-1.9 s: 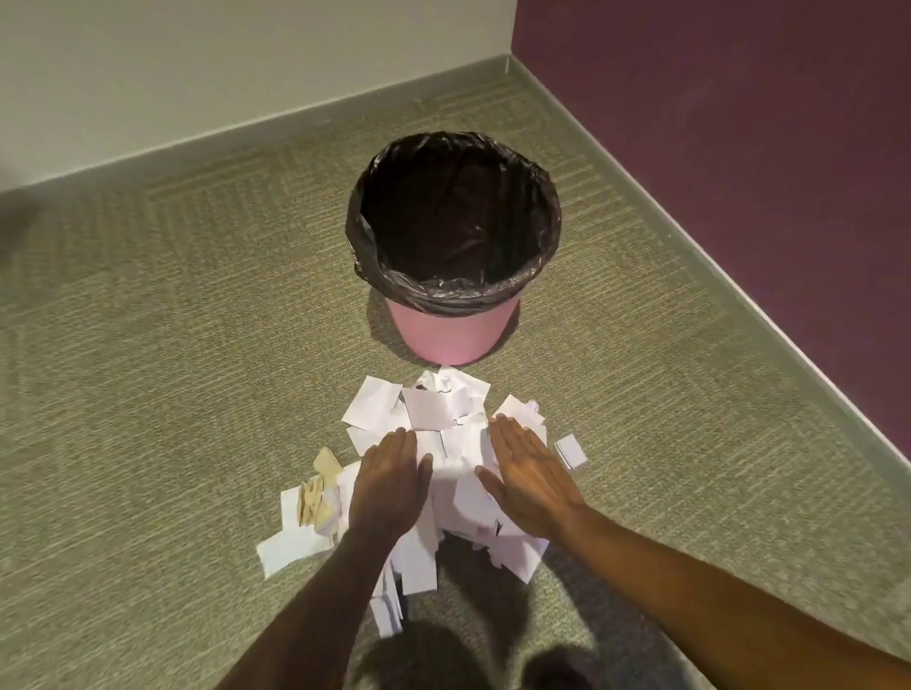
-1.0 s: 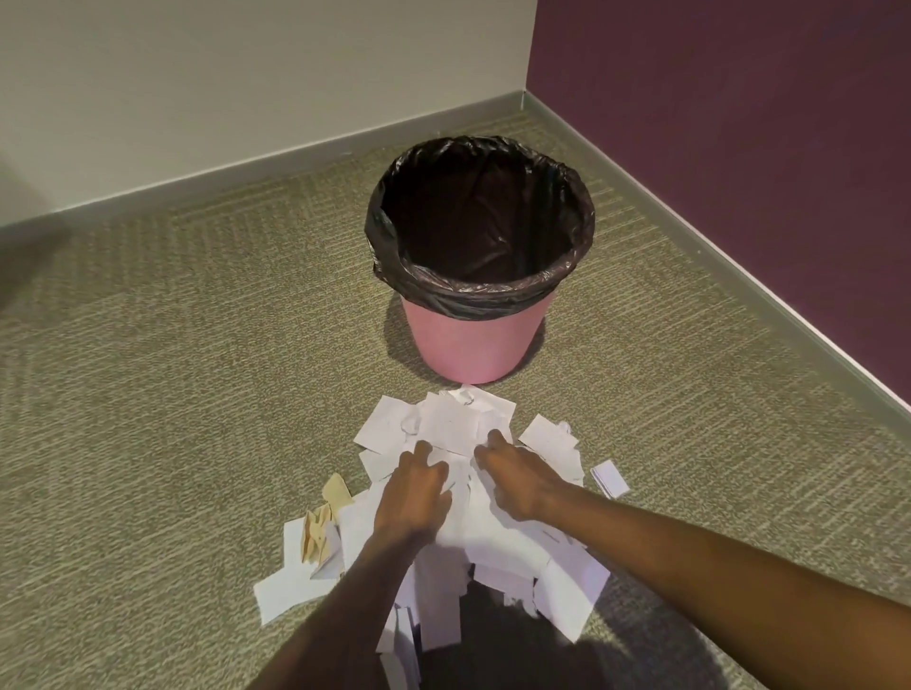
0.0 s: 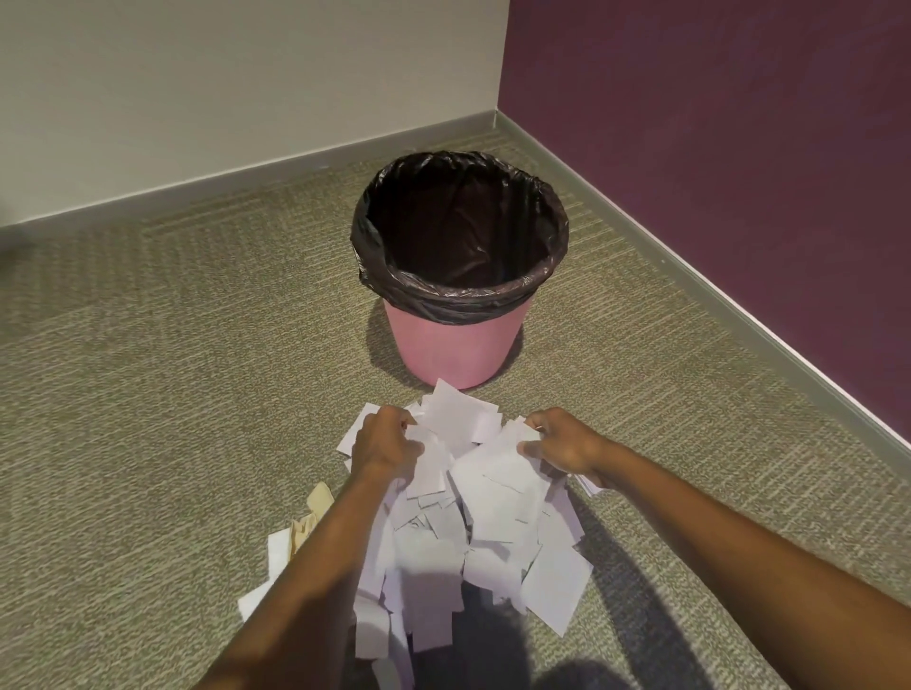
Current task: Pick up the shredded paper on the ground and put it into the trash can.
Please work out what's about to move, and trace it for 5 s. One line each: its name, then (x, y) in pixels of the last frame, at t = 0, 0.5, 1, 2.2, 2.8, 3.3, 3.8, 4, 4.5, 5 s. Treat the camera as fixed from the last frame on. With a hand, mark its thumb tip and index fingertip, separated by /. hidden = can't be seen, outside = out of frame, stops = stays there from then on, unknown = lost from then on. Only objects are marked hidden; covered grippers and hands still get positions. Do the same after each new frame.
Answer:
bunch of white paper scraps: (501, 481) (494, 494) (477, 433) (496, 229) (494, 240) hidden hidden hidden hidden hidden
bunch of white paper scraps: (426, 461) (412, 453) (387, 451) (424, 188) hidden hidden hidden hidden hidden hidden
left hand: (418, 450)/(413, 447) (398, 433)/(395, 428) (370, 435)/(368, 422) (373, 164)/(368, 142) (401, 215)/(410, 203) (358, 357)/(371, 357) (427, 564)/(411, 480) (419, 579)/(414, 488) (418, 543)/(413, 493) (433, 572)/(394, 488)
right hand: (522, 449)/(522, 443) (515, 458)/(508, 452) (514, 386)/(500, 376) (533, 215)/(523, 203) (528, 222)/(517, 217) (507, 199)/(496, 211) (481, 523)/(474, 467) (467, 572)/(449, 478) (459, 543)/(422, 466) (464, 507)/(435, 484)

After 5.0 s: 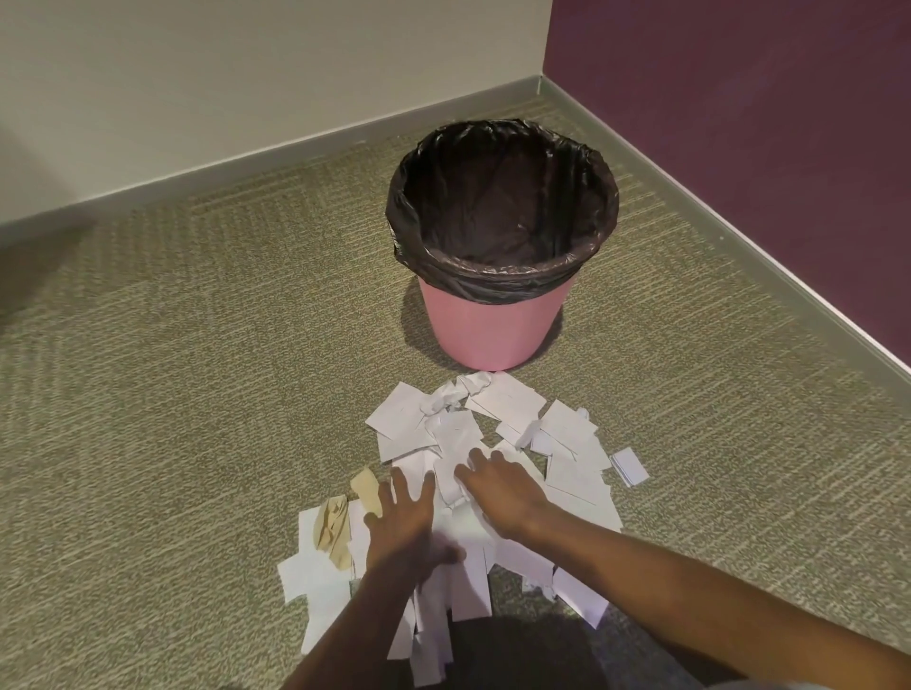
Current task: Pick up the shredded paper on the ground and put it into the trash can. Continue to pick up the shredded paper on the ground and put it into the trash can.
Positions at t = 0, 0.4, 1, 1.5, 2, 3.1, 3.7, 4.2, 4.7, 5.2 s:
bunch of torn white paper: (463, 477) (467, 471) (491, 439) (511, 346) (554, 188) (567, 203) hidden hidden hidden hidden
bunch of torn white paper: (444, 526) (451, 524) (458, 504) (461, 472) (457, 459) (492, 154) (462, 213) hidden hidden hidden
left hand: (463, 553)/(426, 468) (445, 548)/(435, 462) (425, 503)/(436, 486) (432, 448)/(430, 436) (438, 436)/(435, 429) (484, 147)/(464, 126) (527, 181)/(499, 150) (382, 304)/(389, 320) (548, 578)/(506, 526) (534, 578)/(508, 502)
right hand: (496, 491)/(467, 466) (507, 478)/(485, 467) (502, 434)/(512, 436) (525, 339)/(521, 336) (577, 188)/(582, 168) (556, 222)/(563, 197) (591, 179)/(583, 169) (561, 449)/(564, 428) (556, 544)/(544, 463) (557, 522)/(535, 487)

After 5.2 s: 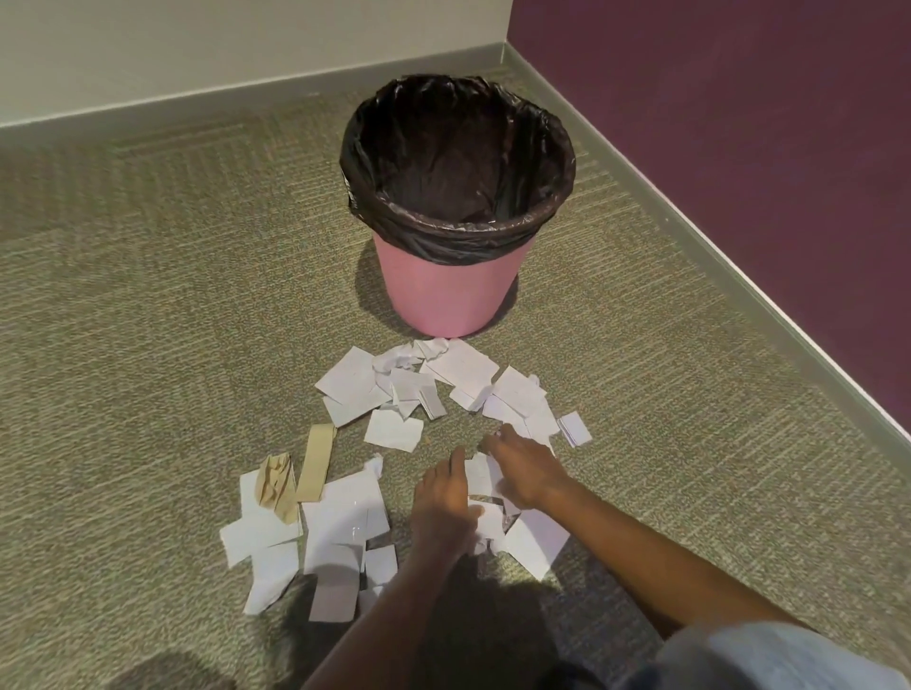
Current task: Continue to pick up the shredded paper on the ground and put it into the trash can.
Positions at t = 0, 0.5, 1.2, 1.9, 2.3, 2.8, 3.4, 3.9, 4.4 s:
handful of white paper pieces: (491, 477) (505, 437) (499, 423) (510, 392) (514, 369) (483, 355) (523, 173) hidden hidden
handful of white paper pieces: (487, 524) (485, 517) (504, 516) (479, 447) (456, 290) (488, 76) hidden hidden hidden
left hand: (482, 532)/(459, 463) (533, 553)/(473, 496) (473, 565)/(486, 531) (460, 475)/(473, 475) (406, 333)/(407, 328) (440, 116)/(429, 103) (309, 272)/(315, 276) (363, 388)/(345, 384) (440, 455)/(392, 401)
right hand: (505, 480)/(485, 448) (500, 433)/(520, 427) (511, 415)/(505, 401) (522, 387)/(515, 376) (523, 371)/(518, 363) (491, 354)/(479, 341) (537, 188)/(539, 161) (476, 195)/(484, 162) (508, 397)/(526, 366)

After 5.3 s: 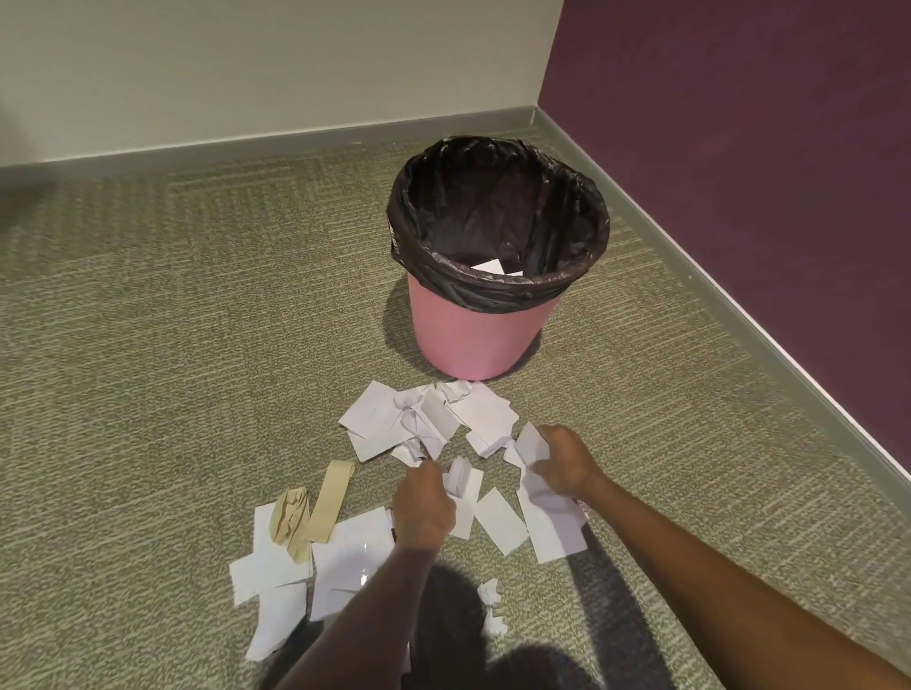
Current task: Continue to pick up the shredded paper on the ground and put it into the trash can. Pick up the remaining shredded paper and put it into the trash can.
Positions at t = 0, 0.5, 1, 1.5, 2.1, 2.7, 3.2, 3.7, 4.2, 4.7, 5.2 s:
handful of white paper slips: (460, 491) (463, 483) (508, 529) (505, 533) (475, 242) hidden hidden hidden hidden hidden hidden
handful of white paper slips: (544, 487) (547, 507) (535, 501) (536, 513) (492, 442) (502, 382) (521, 215) (504, 215) hidden hidden hidden
left hand: (439, 491)/(435, 473) (457, 489)/(439, 461) (501, 569)/(505, 516) (495, 555)/(492, 522) (497, 268)/(490, 243) (486, 217)/(478, 216) (333, 312)/(339, 334) (333, 384)/(333, 405) (387, 400)/(372, 381) (399, 457)/(369, 390) (384, 435)/(373, 417)
right hand: (534, 464)/(535, 442) (546, 497)/(551, 485) (538, 512)/(544, 487) (529, 496)/(530, 489) (493, 423)/(492, 408) (491, 355)/(494, 334) (529, 199)/(547, 181) (511, 208)/(534, 193) (459, 301)/(442, 303) (486, 390)/(474, 395) (500, 415)/(492, 417)

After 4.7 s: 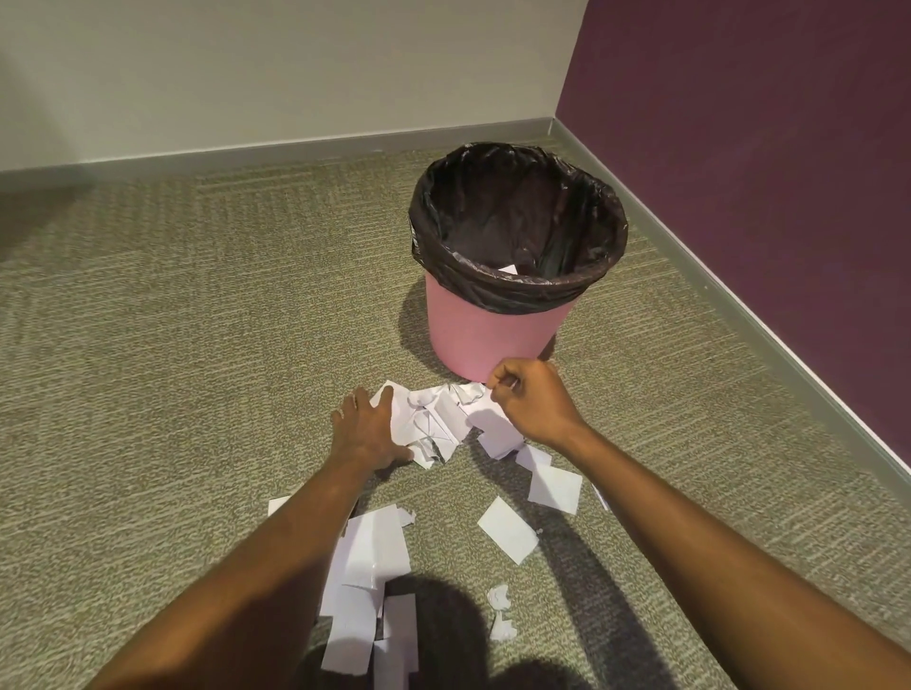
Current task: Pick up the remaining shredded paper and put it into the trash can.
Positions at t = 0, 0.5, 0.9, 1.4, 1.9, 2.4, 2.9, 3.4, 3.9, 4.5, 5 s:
folded white paper scraps: (399, 415) (400, 409) (404, 417) (382, 382) (403, 249) hidden hidden hidden hidden hidden hidden
folded white paper scraps: (492, 424) (492, 424) (496, 419) (481, 417) (483, 430) (467, 435) (566, 169) (525, 219) hidden hidden hidden
small bunch of white paper squares: (554, 488) (554, 488) (554, 488) (554, 488) (554, 488) (554, 488) (554, 488) (554, 488) (554, 488) (549, 478) (535, 466)
left hand: (412, 455)/(385, 388) (397, 434)/(387, 416) (389, 421)/(395, 427) (363, 389)/(366, 403) (384, 265)/(378, 256) (515, 226)/(513, 215) (398, 412)/(386, 407) (426, 453)/(398, 420) (469, 442)/(449, 414) (500, 544)/(512, 509) (497, 542)/(517, 525)
right hand: (501, 391)/(489, 394) (514, 417)/(506, 418) (506, 431)/(517, 407) (486, 450)/(498, 413) (510, 448)/(498, 443) (502, 459)/(487, 447) (565, 226)/(575, 208) (544, 235)/(541, 229) (568, 360)/(560, 360) (548, 495)/(551, 457) (535, 477)/(536, 454)

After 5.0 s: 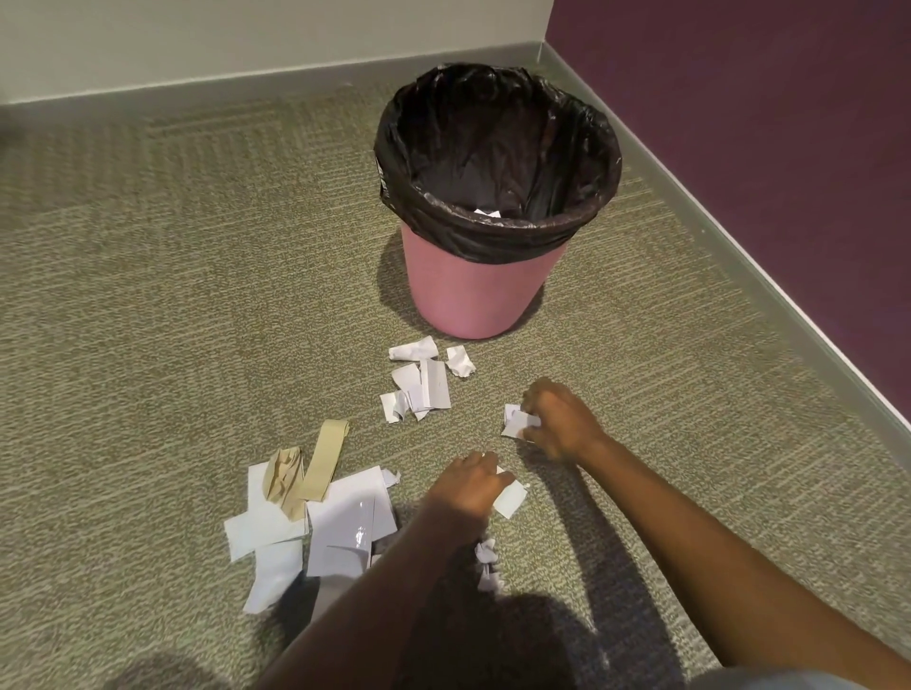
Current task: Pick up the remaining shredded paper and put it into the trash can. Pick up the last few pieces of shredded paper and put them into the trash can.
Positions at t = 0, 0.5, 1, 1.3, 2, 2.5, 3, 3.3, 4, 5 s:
small bunch of white paper squares: (521, 423) (553, 416) (584, 438) (578, 435) (580, 433) (555, 351) (547, 134) hidden hidden hidden
small wad of white paper scraps: (507, 494) (511, 495) (503, 493) (443, 378) (450, 398) (451, 417) (474, 384) (491, 278) (492, 154) hidden
left hand: (483, 498)/(503, 481) (477, 503)/(508, 478) (490, 475)/(499, 466) (438, 386)/(430, 369) (437, 405)/(438, 386) (449, 427)/(436, 409) (469, 395)/(458, 385) (490, 307)/(470, 291) (476, 180)/(463, 134) (320, 426)/(323, 415)
right hand: (522, 432)/(523, 409) (553, 431)/(552, 396) (586, 458)/(590, 449) (578, 453)/(588, 443) (584, 442)/(588, 445) (537, 375)/(537, 361) (527, 155)/(539, 120) (520, 175)/(520, 155) (551, 170)/(552, 143) (423, 402)/(419, 389)

